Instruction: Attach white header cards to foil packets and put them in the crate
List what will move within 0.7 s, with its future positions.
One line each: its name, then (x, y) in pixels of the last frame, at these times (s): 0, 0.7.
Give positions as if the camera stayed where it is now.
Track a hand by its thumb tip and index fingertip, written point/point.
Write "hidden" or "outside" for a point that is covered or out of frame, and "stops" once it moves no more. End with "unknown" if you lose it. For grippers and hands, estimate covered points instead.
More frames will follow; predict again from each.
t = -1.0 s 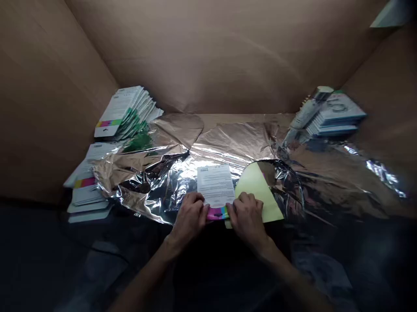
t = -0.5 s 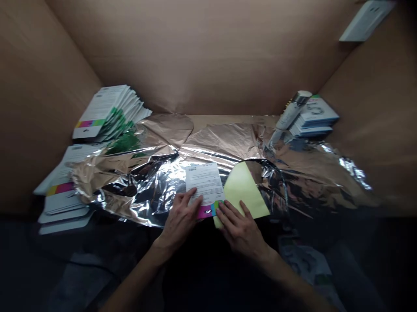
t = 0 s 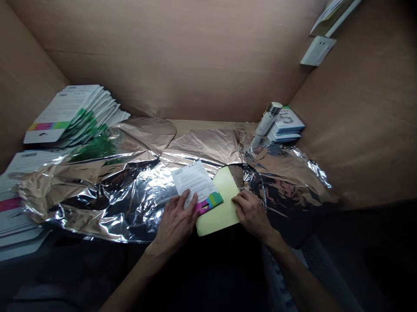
right hand: (238, 204)/(231, 202) (235, 195)/(235, 200)

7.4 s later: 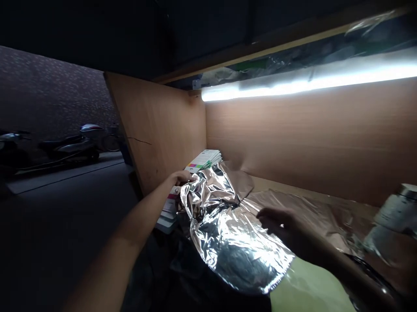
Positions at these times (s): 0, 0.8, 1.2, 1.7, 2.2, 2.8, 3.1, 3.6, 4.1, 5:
silver foil balloon: (251, 225) (243, 213) (267, 208) (277, 217) (256, 225) (275, 208) (286, 209) (297, 214) (347, 229) (352, 231)
left hand: (198, 177)/(197, 177) (244, 226)/(245, 227) (259, 231)/(260, 213) (248, 251)/(251, 229) (210, 225)/(203, 226) (264, 165)/(266, 171) (286, 204)/(284, 199) (288, 224)/(288, 212) outside (317, 208)/(310, 200)
right hand: (253, 219)/(253, 227) (229, 179)/(233, 172) (296, 196)/(295, 200) (319, 210)/(326, 208) (259, 255)/(255, 225) (298, 208)/(296, 217) (316, 211)/(322, 210) (401, 243)/(391, 237) unknown

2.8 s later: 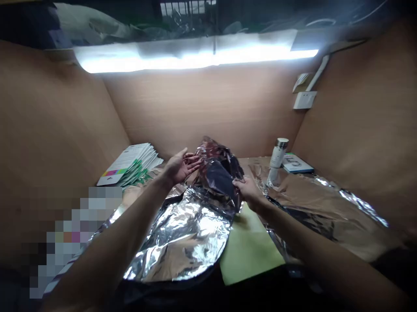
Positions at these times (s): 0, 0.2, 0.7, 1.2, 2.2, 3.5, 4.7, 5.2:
silver foil balloon: (212, 189) (222, 185) (230, 185) (257, 185) (261, 182) (246, 182) (252, 243) (252, 243)
left hand: (193, 152)/(197, 158) (220, 181)/(219, 176) (226, 196)/(224, 185) (364, 269)/(360, 273) (241, 173)/(237, 169) (268, 190)/(262, 171) (247, 279)/(257, 260) (265, 300)/(267, 267)
right hand: (228, 181)/(228, 189) (241, 176)/(244, 174) (280, 181)/(276, 178) outside (306, 184)/(308, 190) (289, 152)/(286, 155) unknown

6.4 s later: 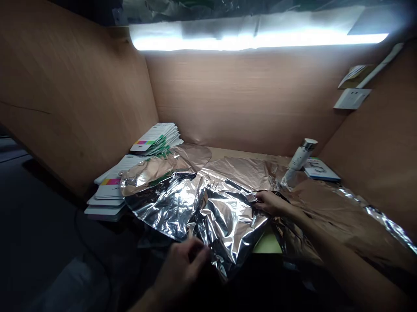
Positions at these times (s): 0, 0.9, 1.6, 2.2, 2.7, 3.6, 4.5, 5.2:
silver foil balloon: (225, 224) (228, 203) (221, 210) (224, 219) (225, 222) (215, 200) (233, 207) (224, 216)
left hand: (210, 242)/(206, 245) (208, 198)/(210, 191) (192, 217)/(201, 205) (190, 240)/(206, 227) (183, 240)/(203, 223) (205, 198)/(205, 194) (215, 199)/(213, 184) (216, 206)/(221, 200)
right hand: (254, 205)/(255, 207) (252, 216)/(257, 223) (246, 231)/(240, 208) (258, 283)/(228, 252) (257, 270)/(235, 254) (219, 214)/(218, 195) (220, 241)/(227, 217) (230, 259)/(224, 217)

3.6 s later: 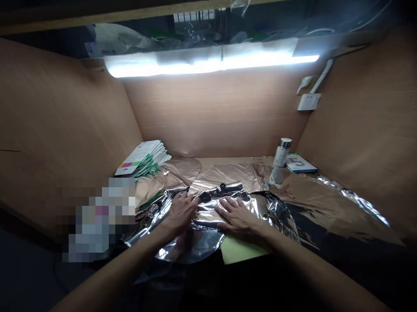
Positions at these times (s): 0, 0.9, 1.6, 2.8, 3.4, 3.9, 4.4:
silver foil balloon: (212, 211) (230, 214) (222, 225) (209, 219) (214, 215) (219, 229) (255, 259)
left hand: (201, 210)/(200, 207) (211, 209)/(207, 194) (213, 217)/(217, 210) (194, 216)/(193, 218) (207, 217)/(206, 206) (220, 212)/(213, 224) (231, 231)/(231, 232)
right hand: (217, 224)/(214, 205) (222, 252)/(226, 225) (235, 268)/(222, 226) (226, 210)/(232, 216) (227, 210)/(227, 208) (242, 201)/(246, 194) (253, 227)/(248, 226)

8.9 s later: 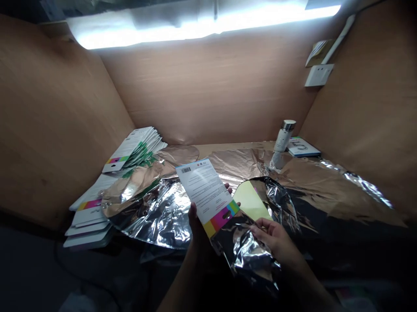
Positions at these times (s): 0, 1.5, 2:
silver foil balloon: (244, 250) (224, 233) (221, 225)
right hand: (248, 226)/(252, 232) (230, 242)/(213, 227) (224, 248)/(215, 221)

